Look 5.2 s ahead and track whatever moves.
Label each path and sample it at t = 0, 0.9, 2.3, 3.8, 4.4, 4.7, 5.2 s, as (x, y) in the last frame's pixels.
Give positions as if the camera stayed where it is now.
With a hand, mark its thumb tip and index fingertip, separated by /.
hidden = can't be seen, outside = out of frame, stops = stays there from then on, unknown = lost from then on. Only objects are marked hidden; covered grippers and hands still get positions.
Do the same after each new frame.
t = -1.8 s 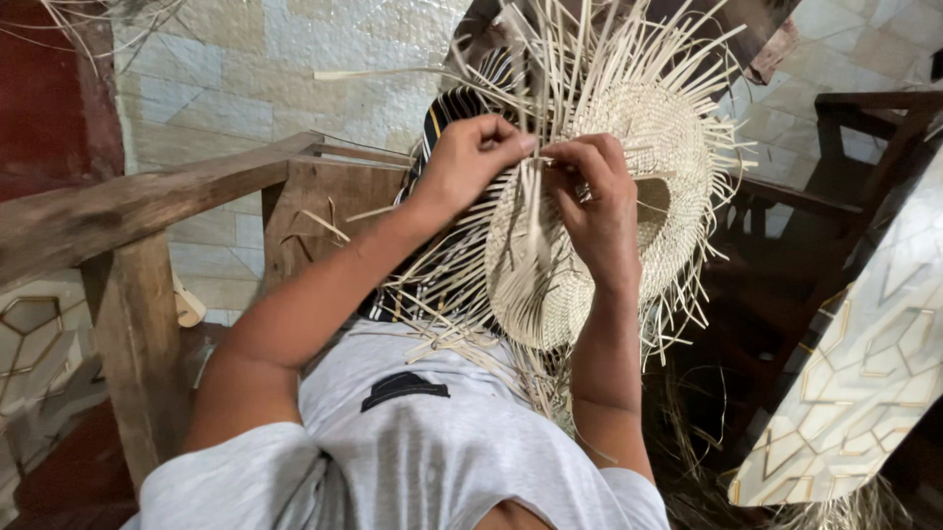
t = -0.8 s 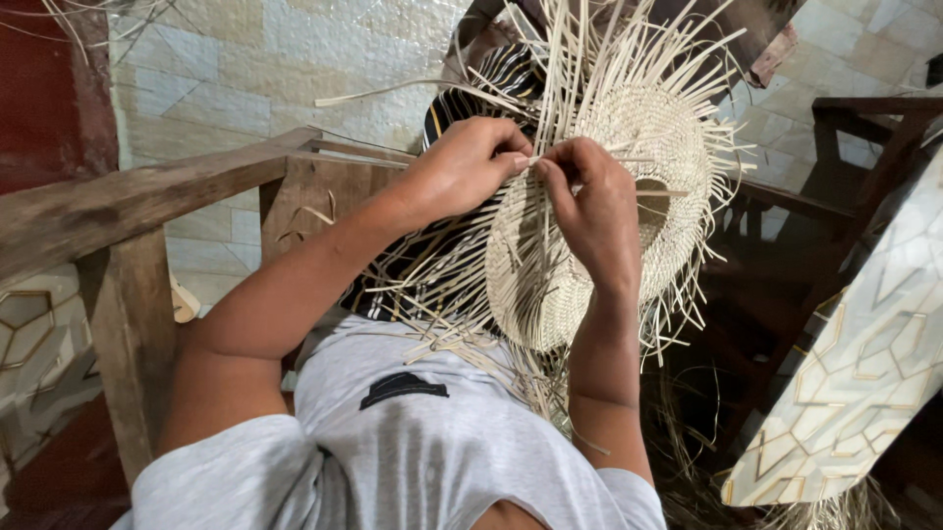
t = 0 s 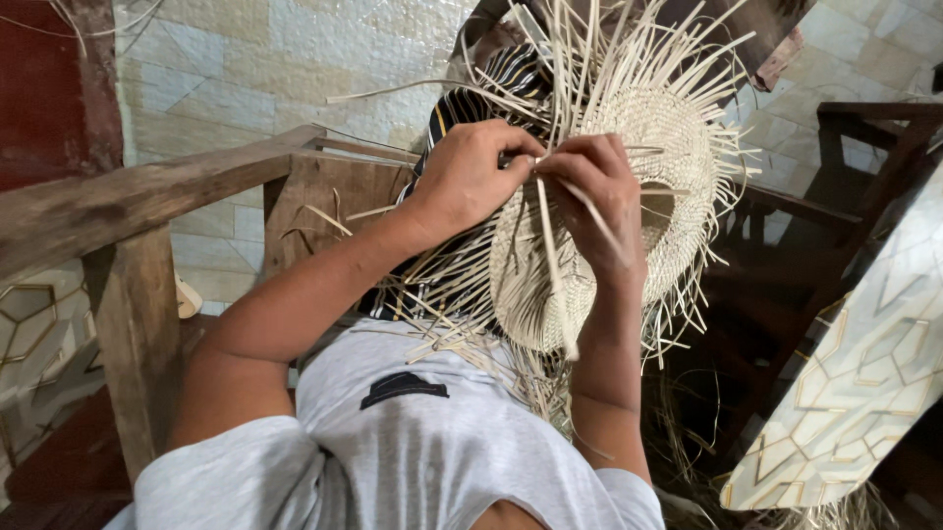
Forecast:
partly woven straw hat: (623, 211) (631, 210) (620, 249) (596, 223) (579, 224) (573, 229) (571, 225)
left hand: (534, 158)/(540, 154) (551, 151)/(549, 149) (510, 254)/(497, 270) (444, 222)/(448, 234) (446, 230)/(434, 222) (456, 233)/(450, 224) (459, 223)/(446, 226)
right hand: (543, 176)/(538, 168) (571, 163)/(563, 160) (565, 378)/(540, 355) (462, 258)/(457, 245) (448, 256)/(449, 248) (467, 232)/(456, 215) (445, 263)/(431, 262)

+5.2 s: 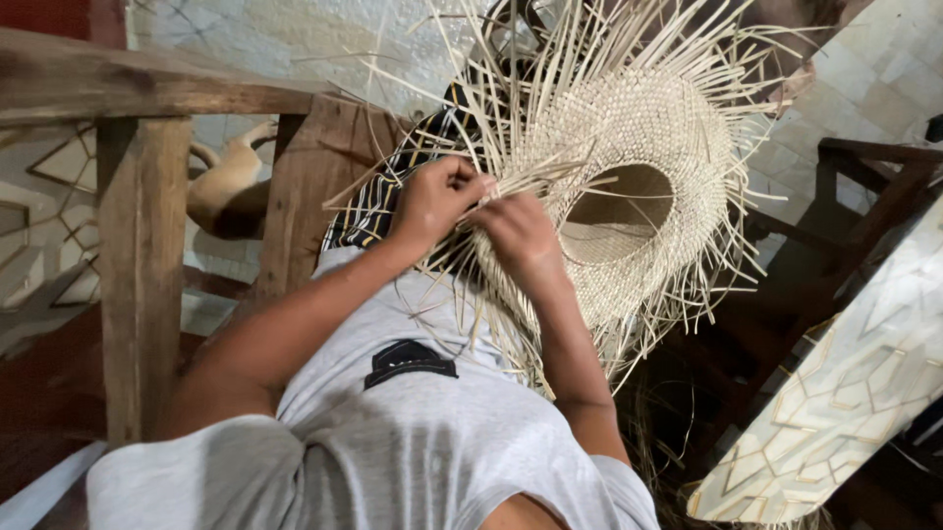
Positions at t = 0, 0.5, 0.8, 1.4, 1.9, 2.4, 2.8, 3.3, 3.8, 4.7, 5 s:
left hand: (494, 183)/(479, 186) (491, 188)/(490, 179) (487, 192)/(488, 188) (486, 188)/(487, 185) (486, 180)/(492, 175) (484, 184)/(492, 177) (487, 182)/(490, 177) (496, 175)/(493, 177) (496, 180)/(496, 189) (497, 168)/(486, 162) (497, 182)/(488, 176)
right hand: (479, 220)/(462, 217) (476, 210)/(474, 201) (475, 204)/(486, 210) (500, 183)/(508, 180) (493, 193)/(490, 178) (500, 200)/(494, 199) (494, 162)/(504, 156) (506, 175)/(497, 180) (513, 191)/(516, 189) (513, 180)/(505, 184) (412, 244)/(405, 230)

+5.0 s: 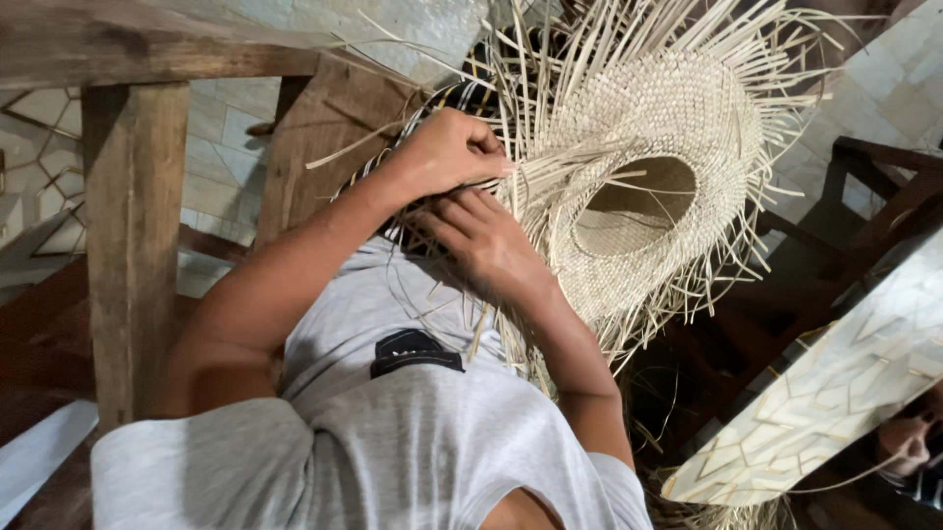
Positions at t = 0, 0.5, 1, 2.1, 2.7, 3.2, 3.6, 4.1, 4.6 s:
left hand: (512, 169)/(502, 162) (507, 169)/(507, 165) (507, 165)/(508, 160) (506, 157)/(509, 155) (504, 156)/(509, 151) (510, 155)/(509, 153) (516, 159)/(518, 161) (517, 167)/(523, 159) (514, 156)/(502, 158)
right hand: (420, 233)/(413, 217) (488, 198)/(512, 191) (515, 163)/(523, 163) (524, 174)/(515, 180) (522, 166)/(519, 167) (524, 142)/(519, 141) (531, 175)/(526, 176) (526, 168)/(527, 158) (458, 208)/(446, 185)

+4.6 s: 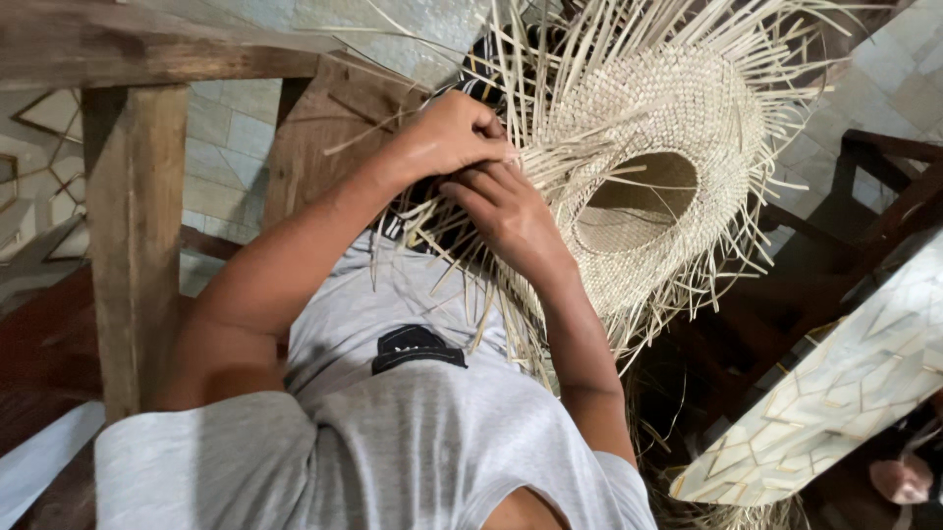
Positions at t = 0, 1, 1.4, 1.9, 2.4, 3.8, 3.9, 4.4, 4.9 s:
left hand: (513, 154)/(501, 156) (506, 153)/(505, 149) (503, 148)/(504, 145) (505, 150)/(508, 147) (504, 150)/(511, 140) (524, 148)/(520, 145) (523, 154)/(517, 143) stops
right hand: (458, 206)/(445, 183) (524, 156)/(532, 156) (528, 162)/(520, 147) (515, 172)/(513, 168) (513, 128)/(524, 125) (540, 168)/(535, 158) (533, 161)/(532, 133) (481, 188)/(477, 195) (539, 154)/(533, 146)

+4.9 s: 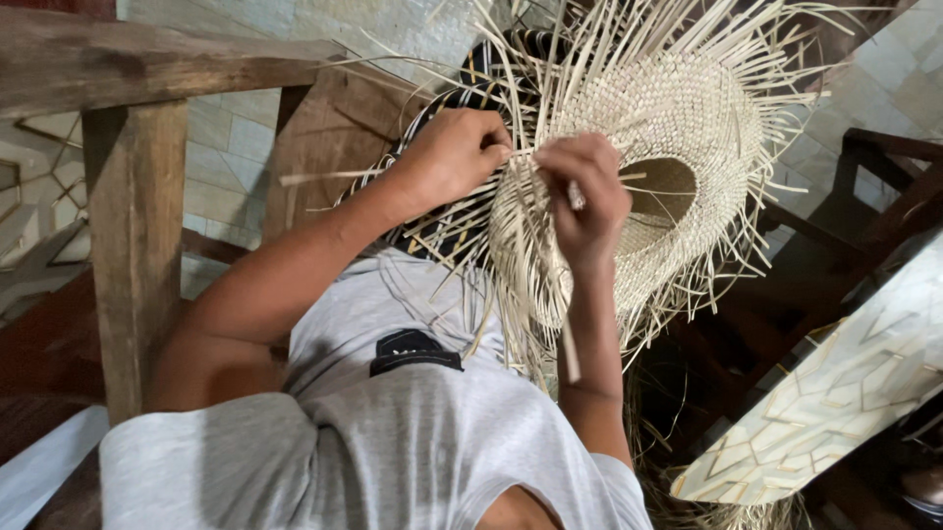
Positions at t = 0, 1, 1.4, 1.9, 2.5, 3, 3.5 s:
right hand: (539, 165)/(533, 157) (525, 168)/(529, 166) (547, 152)/(555, 152) (536, 163)/(526, 162) (521, 142)/(533, 141) (548, 151)/(533, 151) (543, 159)/(540, 149)

